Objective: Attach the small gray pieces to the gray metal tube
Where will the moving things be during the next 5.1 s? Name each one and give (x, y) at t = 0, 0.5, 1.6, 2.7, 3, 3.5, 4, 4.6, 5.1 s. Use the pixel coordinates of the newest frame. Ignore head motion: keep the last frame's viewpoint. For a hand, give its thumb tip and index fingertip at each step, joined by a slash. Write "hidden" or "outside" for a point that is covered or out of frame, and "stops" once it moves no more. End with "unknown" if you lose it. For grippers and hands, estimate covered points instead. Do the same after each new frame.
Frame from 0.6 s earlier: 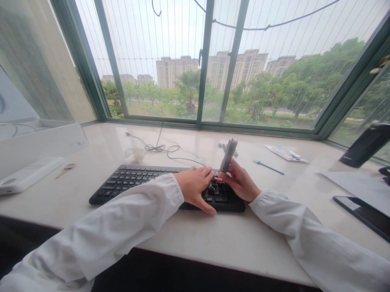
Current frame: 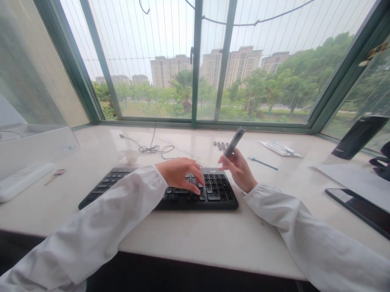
gray tube-shaped keycap puller: (233, 144) (225, 152) (226, 150) (254, 140) (253, 139) (253, 139) (252, 139) (253, 137) (241, 136)
small dark keycap: (202, 198) (205, 169) (206, 165) (214, 146) stops
left hand: (200, 195)/(204, 188) (200, 171)/(205, 168) (208, 168)/(205, 165) (212, 145)/(209, 143) (215, 145)/(212, 144) (217, 145)/(214, 143) (216, 145)/(213, 143) (217, 139)/(214, 138) (207, 163)/(202, 164)
right hand: (221, 156)/(225, 154) (221, 165)/(219, 165) (207, 167)/(217, 160) (243, 142)/(240, 148) (242, 143)/(240, 149) (244, 147)/(243, 149) (244, 149)/(243, 149) (250, 142)/(241, 148) (235, 144)/(231, 149)

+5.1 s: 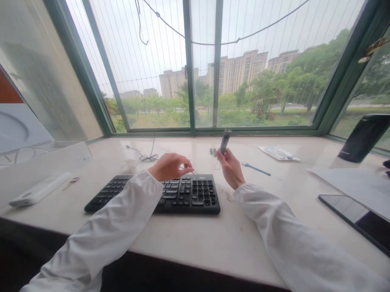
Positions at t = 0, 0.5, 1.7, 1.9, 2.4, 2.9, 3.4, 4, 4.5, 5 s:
gray tube-shaped keycap puller: (224, 144) (206, 156) (207, 159) (215, 162) (213, 160) (211, 160) (208, 168) (205, 169) (202, 168) (195, 165)
left hand: (193, 170)/(191, 171) (197, 178)/(196, 176) (196, 180)/(194, 180) (196, 179)/(191, 181) (195, 175)/(188, 178) (195, 176)/(185, 181) (191, 210)/(179, 192) (196, 190)/(187, 191) (195, 190)/(195, 190) (195, 192)/(193, 191)
right hand: (218, 151)/(217, 156) (197, 167)/(202, 171) (196, 170)/(202, 173) (197, 170)/(205, 173) (197, 170)/(201, 169) (197, 168)/(202, 169) (194, 184)/(204, 185) (191, 185)/(199, 187) (193, 184)/(195, 185) (191, 180)/(201, 183)

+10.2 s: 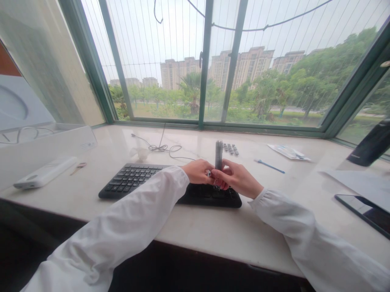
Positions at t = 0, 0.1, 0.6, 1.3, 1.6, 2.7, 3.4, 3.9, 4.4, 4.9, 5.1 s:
gray tube-shaped keycap puller: (219, 158) (219, 158) (216, 157) (211, 159) (210, 159) (216, 162) (218, 167) (219, 166) (220, 166) (220, 162) (220, 162)
left hand: (217, 184)/(213, 181) (217, 184)/(213, 181) (212, 184)/(211, 184) (211, 184)/(213, 183) (212, 185)/(212, 183) (214, 186)/(209, 185) (209, 192)/(214, 182) (206, 211)/(223, 177) stops
right hand: (213, 172)/(218, 173) (213, 171)/(218, 173) (212, 171)/(219, 176) (210, 174)/(213, 178) (209, 174)/(214, 177) (212, 183)/(213, 178) (212, 183)/(213, 182) (213, 181)/(213, 181) (214, 181)/(213, 180) stops

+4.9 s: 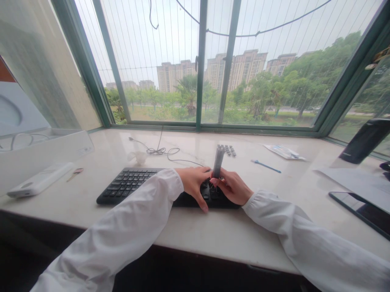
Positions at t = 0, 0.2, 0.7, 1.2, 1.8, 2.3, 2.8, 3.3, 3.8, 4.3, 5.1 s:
gray tube-shaped keycap puller: (218, 164) (217, 164) (218, 167) (219, 168) (220, 167) (220, 169) (223, 167) (222, 163) (226, 162) (222, 159) (223, 162)
right hand: (212, 179)/(212, 180) (212, 179)/(212, 180) (212, 182)/(211, 182) (213, 182)/(212, 181) (213, 181)/(212, 181) (214, 182)/(213, 182) (215, 181)/(214, 182) (214, 178)/(214, 179) (215, 177)/(216, 177) (212, 175)/(218, 169) (211, 176)/(217, 172)

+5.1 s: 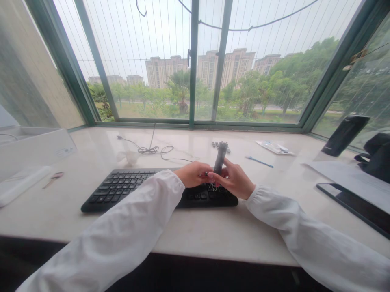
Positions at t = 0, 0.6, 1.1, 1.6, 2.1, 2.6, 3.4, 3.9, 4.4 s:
gray tube-shaped keycap puller: (220, 160) (217, 160) (218, 159) (216, 158) (216, 160) (215, 159) (215, 164) stops
left hand: (216, 182)/(216, 184) (213, 184)/(215, 184) (209, 183)/(208, 183) (212, 184)/(212, 183) (210, 183)/(209, 182) (207, 184)/(210, 183) (205, 189)/(205, 187) (208, 188)/(207, 186) (207, 210)/(218, 178)
right hand: (208, 174)/(215, 170) (208, 175)/(211, 169) (210, 173)/(212, 174) (210, 174)/(211, 173) (207, 173)/(211, 173) (208, 174)/(208, 173) (207, 182)/(206, 180) (207, 184)/(206, 179) (209, 184)/(210, 180)

